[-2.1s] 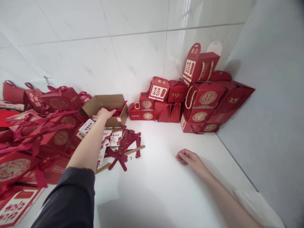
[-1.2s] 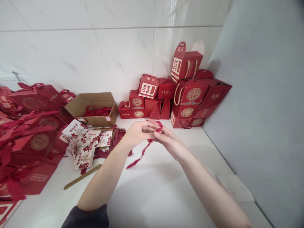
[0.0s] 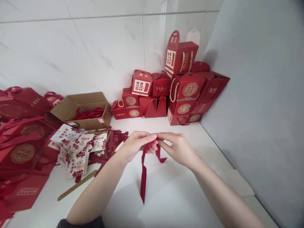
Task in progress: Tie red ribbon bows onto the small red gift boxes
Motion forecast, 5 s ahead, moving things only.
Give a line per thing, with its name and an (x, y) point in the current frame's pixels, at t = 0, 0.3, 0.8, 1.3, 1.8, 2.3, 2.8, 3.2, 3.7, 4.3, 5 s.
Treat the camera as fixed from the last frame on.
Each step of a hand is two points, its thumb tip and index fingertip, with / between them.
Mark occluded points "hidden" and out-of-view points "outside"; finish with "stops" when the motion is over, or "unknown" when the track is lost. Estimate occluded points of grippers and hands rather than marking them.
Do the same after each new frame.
red satin ribbon: (149, 146) (155, 143) (153, 136) (167, 156) (148, 129) (148, 136) (152, 134) (174, 141) (159, 152) (156, 148) (163, 165)
left hand: (156, 136)/(157, 143) (158, 150)/(160, 146) (153, 139)/(157, 135) (165, 162)/(166, 165) (146, 132)/(151, 126) (149, 135)/(151, 136) (150, 140)/(155, 127) (154, 140)/(159, 131) (126, 116)/(135, 117) (152, 146)/(156, 136) (162, 167)/(162, 168)
right hand: (160, 142)/(150, 138) (161, 138)/(153, 137) (159, 160)/(155, 162) (169, 131)/(163, 132) (156, 142)/(152, 146) (154, 143)/(155, 148) (164, 139)/(164, 144) (199, 118)/(192, 109) (192, 147)/(181, 149) (158, 149)/(158, 150) (169, 163)/(172, 168)

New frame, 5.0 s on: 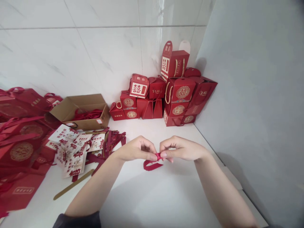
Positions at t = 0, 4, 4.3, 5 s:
red satin ribbon: (157, 158) (181, 198) (182, 194) (171, 171)
small red gift box with white label and red cord handles: (140, 86) (140, 86) (140, 86) (153, 144)
right hand: (162, 156)/(165, 161) (169, 142)/(172, 146) (174, 134)/(174, 138) (161, 135)/(158, 135)

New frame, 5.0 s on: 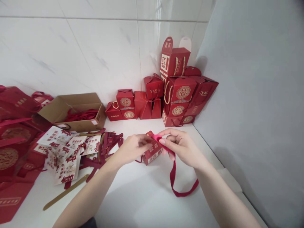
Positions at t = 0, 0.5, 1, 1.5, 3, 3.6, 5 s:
red satin ribbon: (173, 181) (169, 178) (165, 150) (170, 146) (163, 180) (159, 179) (167, 161)
left hand: (153, 143)/(154, 144) (152, 150)/(154, 150) (141, 164)/(145, 162) unknown
right hand: (161, 140)/(158, 140) (163, 149)/(157, 139) (179, 150)/(167, 146) (196, 137)/(187, 134) (161, 156)/(165, 169) (159, 144)/(161, 152) (148, 138)/(143, 141)

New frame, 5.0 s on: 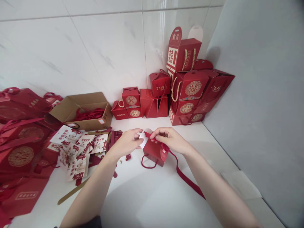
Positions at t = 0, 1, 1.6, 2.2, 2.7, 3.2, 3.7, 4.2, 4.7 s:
red satin ribbon: (177, 161) (177, 164) (178, 166) (176, 161) (167, 147) (170, 153) (169, 152) (166, 146) (168, 146)
small red gift box with white label and red cord handles: (155, 149) (155, 151) (156, 152) (156, 153) (157, 151) (157, 153) (159, 155) (154, 156) (152, 161)
left hand: (145, 141)/(148, 134) (148, 132)/(146, 141) (148, 132)/(147, 141) (143, 132)/(141, 136) (115, 127)/(115, 125) (153, 146)/(149, 148) (150, 149)/(145, 152) (138, 150)/(130, 155) (128, 147)/(126, 154)
right hand: (155, 138)/(151, 140) (158, 142)/(152, 146) (153, 142)/(159, 139) (154, 145)/(153, 140) (175, 137)/(173, 139) (174, 145)/(172, 155) (170, 147)/(172, 157) (180, 142)/(186, 149) (194, 131)/(197, 137)

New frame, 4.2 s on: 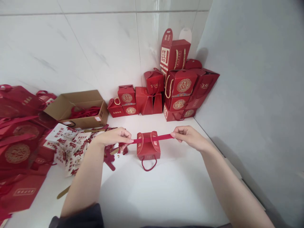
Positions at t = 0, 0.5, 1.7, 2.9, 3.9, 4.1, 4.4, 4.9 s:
red satin ribbon: (159, 137) (160, 136) (145, 126) (147, 120) (154, 122) (156, 119) (152, 140) (152, 138)
small red gift box with white label and red cord handles: (148, 146) (146, 149) (143, 154) (146, 153) (152, 153) stops
left hand: (134, 143)/(126, 147) (125, 139)/(123, 146) (150, 117)/(149, 112) (145, 154)/(153, 136) (152, 152)/(155, 149) stops
right hand: (172, 133)/(177, 140) (183, 123)/(186, 128) (151, 111)/(150, 121) (149, 103)/(155, 117) (158, 104)/(160, 117) (162, 95)/(160, 103) (161, 132)/(157, 134) (151, 143)/(146, 138)

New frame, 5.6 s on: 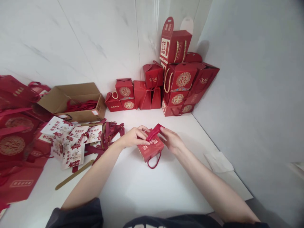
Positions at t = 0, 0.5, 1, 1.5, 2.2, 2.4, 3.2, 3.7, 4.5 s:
red satin ribbon: (153, 133) (155, 137) (152, 134) (145, 140) (148, 141) (147, 145) (152, 143) (153, 145) (152, 143)
left hand: (149, 145)/(151, 145) (150, 139)/(148, 145) (150, 143)/(147, 147) (151, 145)/(141, 147) (150, 143)/(151, 143) (149, 143)/(151, 144) (147, 140)/(148, 141) stops
right hand: (160, 128)/(158, 128) (153, 151)/(152, 153) (121, 181)/(116, 175) (148, 133)/(150, 136) (154, 140)/(157, 139) (156, 149)/(155, 153) (152, 138)/(147, 138) (153, 138)/(151, 139) (157, 138)/(151, 137)

